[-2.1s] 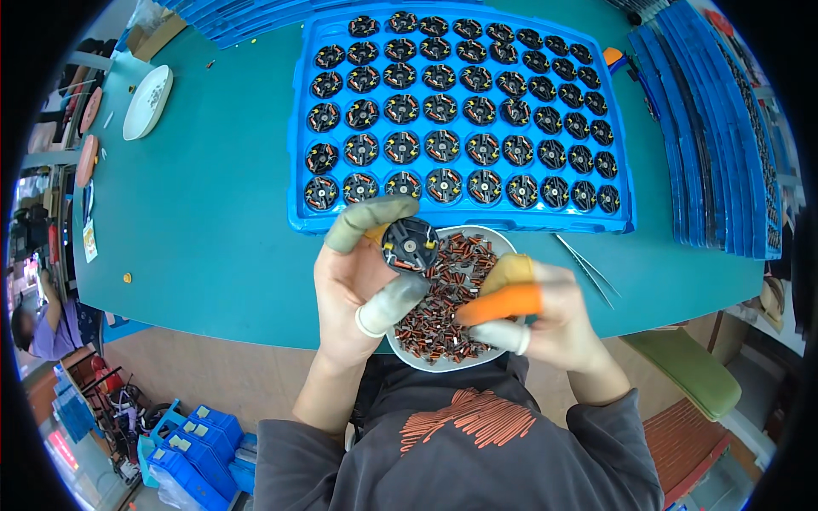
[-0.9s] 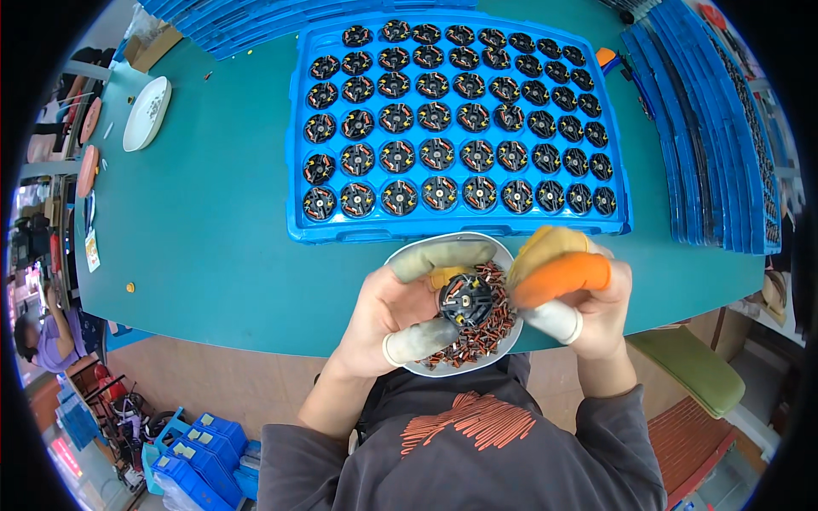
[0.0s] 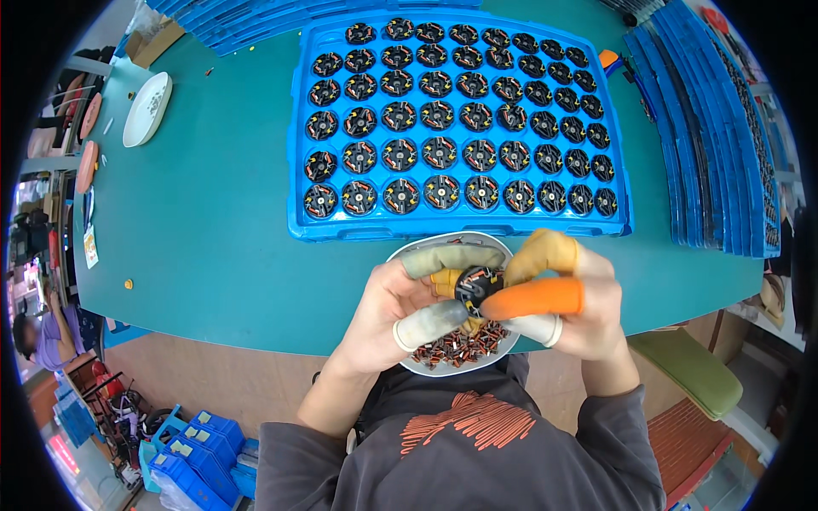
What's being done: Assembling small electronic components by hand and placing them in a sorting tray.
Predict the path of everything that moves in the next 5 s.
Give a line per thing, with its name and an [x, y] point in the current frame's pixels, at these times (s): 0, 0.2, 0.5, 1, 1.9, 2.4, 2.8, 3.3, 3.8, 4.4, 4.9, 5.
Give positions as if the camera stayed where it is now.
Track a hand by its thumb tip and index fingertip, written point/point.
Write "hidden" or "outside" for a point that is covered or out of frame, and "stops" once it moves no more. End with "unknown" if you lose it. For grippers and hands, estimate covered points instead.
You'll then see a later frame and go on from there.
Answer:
black round motor end cap: [479, 289] [472, 283] [471, 280] [476, 294] [466, 270] [469, 268] [476, 272] [484, 287] [487, 282] [342, 103] [446, 169] [453, 179]
left hand: [467, 318]/[486, 252] [471, 324]/[487, 247] [482, 321]/[488, 245] [492, 323]/[479, 264] [465, 303]/[461, 240] [472, 297]/[460, 234] [477, 304]/[462, 236] [476, 320]/[482, 255] [487, 324]/[485, 251] [370, 139]/[345, 80] [450, 231]/[436, 123] [453, 242]/[442, 134]
right hand: [498, 326]/[503, 306] [499, 321]/[492, 302] [494, 316]/[506, 292] [494, 321]/[513, 268] [485, 328]/[501, 283] [485, 304]/[502, 285] [495, 294]/[514, 287] [508, 317]/[519, 263] [506, 324]/[532, 264] [461, 323]/[454, 297] [463, 328]/[460, 315] [464, 321]/[464, 310]

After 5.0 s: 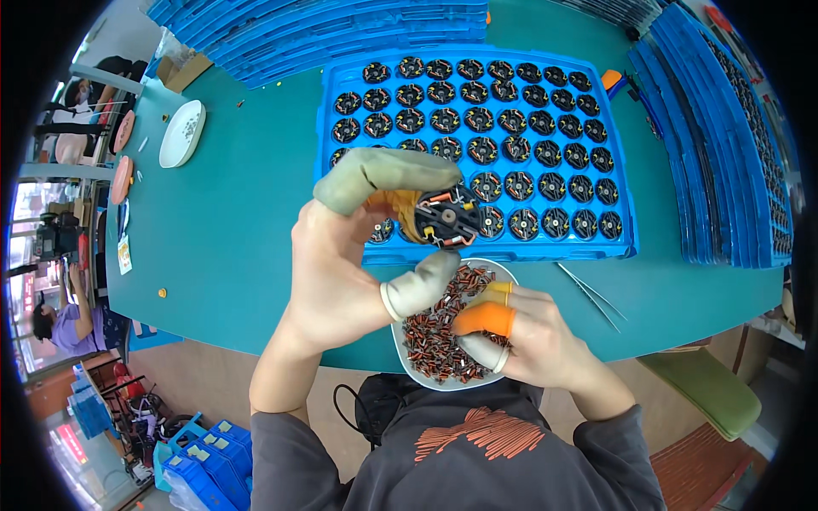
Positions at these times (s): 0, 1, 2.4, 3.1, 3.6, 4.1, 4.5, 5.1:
black round motor end cap: [447, 216] hidden [351, 80] stops
black round motor end cap: [529, 72] [529, 72] [498, 281] [507, 287] [503, 288] [487, 276] [486, 286] [504, 285]
small copper coil: hidden hidden [543, 296] [519, 302] [505, 298] [492, 294] [486, 300] hidden
left hand: [447, 269]/[434, 179] [420, 56]/[409, 37] [487, 318]/[498, 250] [492, 321]/[513, 252] [492, 321]/[512, 251] [493, 313]/[506, 253] [488, 312]/[510, 266] [501, 314]/[506, 261]
right hand: [470, 340]/[468, 329] [498, 346]/[499, 331] [545, 303]/[555, 283] [526, 308]/[528, 283] [524, 319]/[524, 299] [508, 300]/[519, 286] [505, 306]/[521, 265] [521, 312]/[545, 259]

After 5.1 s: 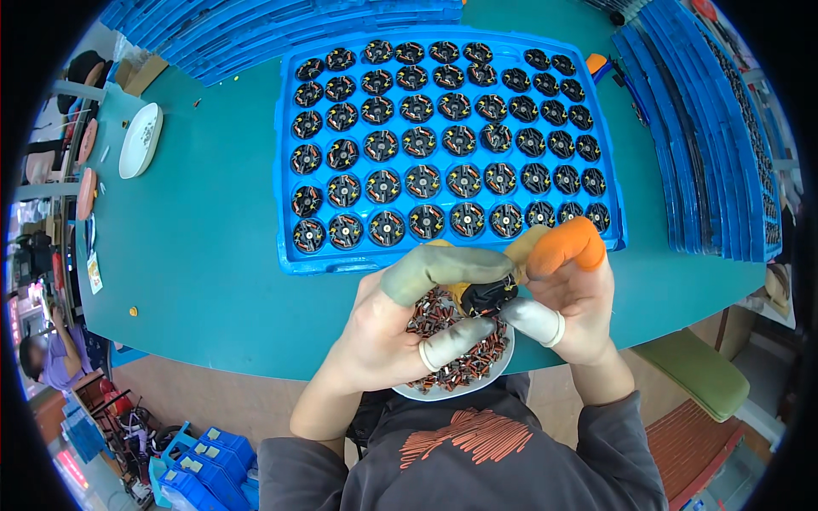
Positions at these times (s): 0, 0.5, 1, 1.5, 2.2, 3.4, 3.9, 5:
black round motor end cap: [488, 295] [487, 288] [455, 272] [453, 268] [456, 268] [445, 278] [408, 265] [409, 233]
left hand: [486, 326]/[491, 270] [484, 319]/[487, 266] [454, 308]/[454, 238] [453, 299]/[449, 228] [460, 297]/[449, 227] [449, 305]/[440, 244] [407, 290]/[395, 230] [407, 262]/[407, 204]
right hand: [509, 324]/[535, 265] [495, 315]/[531, 256] [486, 320]/[494, 291] [479, 314]/[492, 289] [474, 304]/[496, 280] [468, 303]/[493, 254] unknown

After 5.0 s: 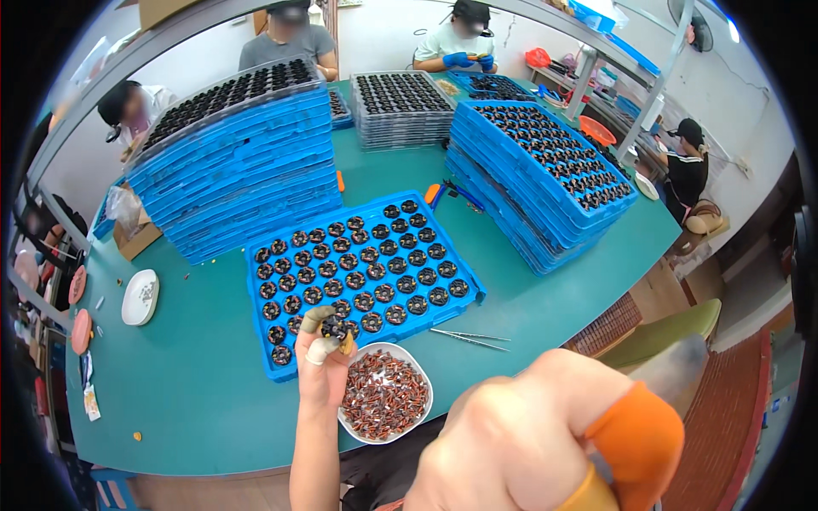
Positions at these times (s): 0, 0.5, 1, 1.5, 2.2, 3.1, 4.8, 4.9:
black round motor end cap: [335, 328] [331, 329] [322, 326] [315, 324] [357, 340] [365, 341] [333, 329] [334, 332]
left hand: [337, 341]/[331, 315] [330, 343]/[323, 316] [323, 337]/[316, 310] [318, 335]/[312, 305] [352, 348]/[354, 317] [370, 356]/[360, 323] [329, 339]/[326, 302] [331, 355]/[327, 306]
right hand: [714, 372]/[613, 501] [472, 390]/[407, 402] [404, 389]/[394, 365] [398, 399]/[394, 383] [381, 361]/[383, 343] [389, 349]/[384, 309] [392, 373]/[389, 360] [389, 354]/[389, 340]

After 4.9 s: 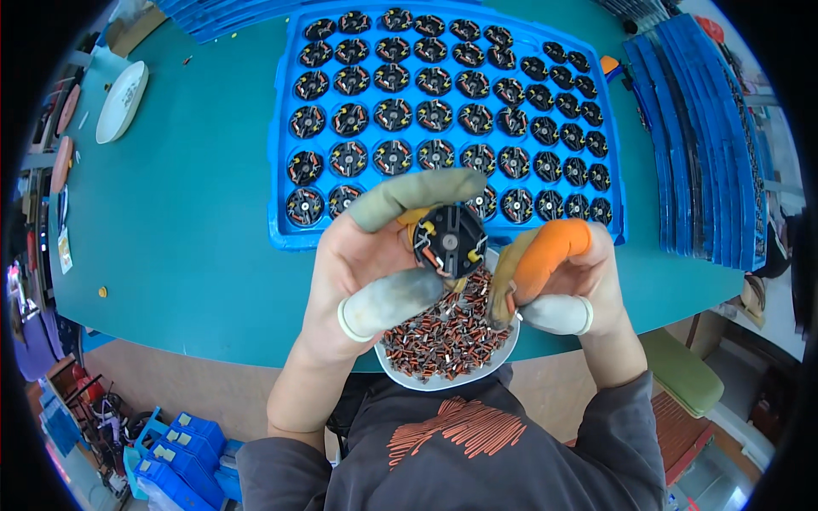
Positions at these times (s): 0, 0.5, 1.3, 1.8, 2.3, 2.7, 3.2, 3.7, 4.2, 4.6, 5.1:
black round motor end cap: [450, 241] [428, 218] [444, 225] [447, 222] [427, 228] [465, 246] [496, 255] [505, 252] [501, 255] [489, 251] [488, 262]
small copper coil: [432, 258] [401, 220] [414, 226] [427, 212] [450, 220] [468, 227] [489, 235] [496, 235] [502, 237] [492, 231] hidden
small copper coil: hidden hidden hidden hidden hidden hidden [551, 265] [534, 277] hidden hidden hidden
left hand: [430, 300]/[445, 167] [382, 245]/[413, 155] [410, 249]/[420, 155] [404, 248]/[423, 168] [390, 247]/[407, 181] [464, 297]/[452, 199] [481, 299]/[490, 201] [487, 293]/[504, 207] [490, 286]/[511, 212] [492, 290]/[502, 207] [480, 293]/[511, 232]
right hand: [526, 320]/[530, 284] [491, 293]/[489, 281] [491, 310]/[496, 288] [458, 321]/[438, 302] [478, 336]/[463, 317] [579, 245]/[560, 227] [565, 272]/[565, 240] [529, 290]/[539, 253] [534, 301]/[520, 261] [526, 288]/[512, 254] [509, 300]/[536, 245]

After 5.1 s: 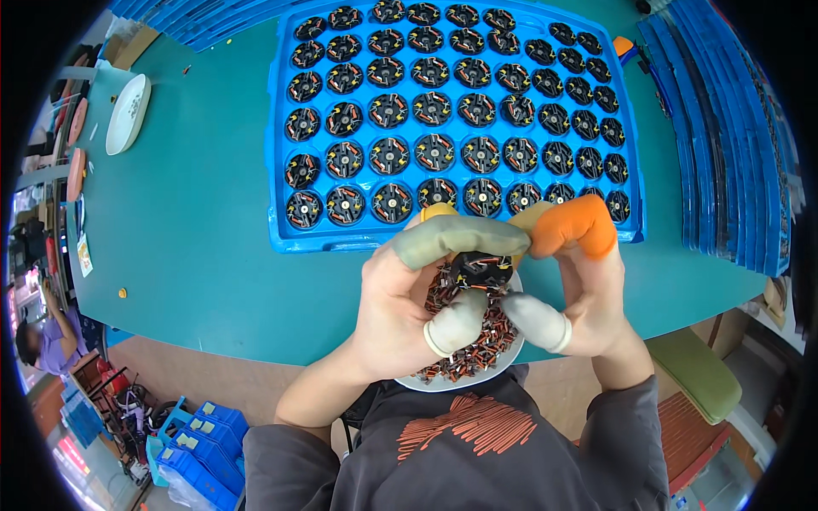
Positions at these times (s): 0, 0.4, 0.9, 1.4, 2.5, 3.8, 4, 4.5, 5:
black round motor end cap: [482, 268] [476, 273] [494, 279] [483, 262] [479, 251] [469, 268] [468, 270] [440, 257] [429, 248]
metal tweezers: [592, 282] [592, 282] [592, 282] [592, 282] [592, 282] [592, 282] [580, 288] [607, 366] [558, 367]
small copper coil: hidden hidden hidden hidden [476, 233] [468, 254] [467, 258] [433, 245] [421, 242]
left hand: [474, 300]/[505, 237] [471, 297]/[476, 240] [486, 311]/[499, 253] [478, 303]/[487, 229] [481, 290]/[468, 195] [462, 320]/[454, 226] [463, 324]/[453, 227] [454, 300]/[415, 221] [451, 293]/[396, 214]
right hand: [507, 307]/[535, 249] [499, 307]/[518, 247] [507, 313]/[538, 234] [509, 315]/[537, 250] [493, 287]/[517, 264] [588, 308]/[618, 282] [595, 310]/[612, 291] [595, 395]/[613, 341] [496, 367]/[523, 334]

